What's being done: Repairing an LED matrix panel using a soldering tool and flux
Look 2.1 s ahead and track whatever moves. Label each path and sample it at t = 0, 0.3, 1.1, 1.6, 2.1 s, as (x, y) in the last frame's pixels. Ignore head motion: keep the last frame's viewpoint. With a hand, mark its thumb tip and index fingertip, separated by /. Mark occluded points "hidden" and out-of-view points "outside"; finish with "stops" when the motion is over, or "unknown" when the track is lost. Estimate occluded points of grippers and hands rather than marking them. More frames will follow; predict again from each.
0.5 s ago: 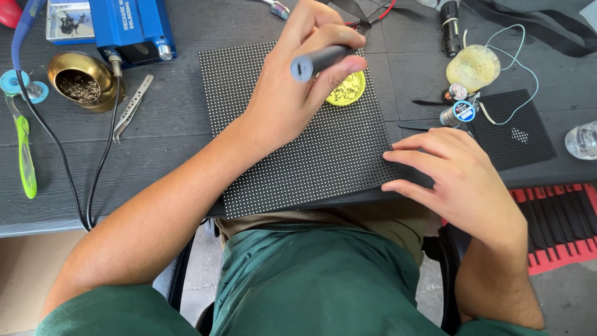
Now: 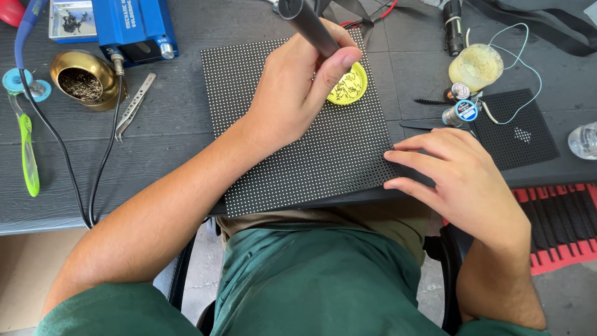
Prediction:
dark grey electric screwdriver: (313, 30) (317, 33) (310, 31) (300, 25) (288, 17)
left hand: (351, 53)/(350, 58) (352, 58)/(352, 61) (347, 56)/(349, 60) (339, 43)/(346, 54) (332, 31)/(343, 46)
right hand: (387, 185)/(388, 156) (381, 180)/(384, 160) (344, 186)/(349, 181) (368, 166)/(354, 167) (371, 163)/(352, 153)

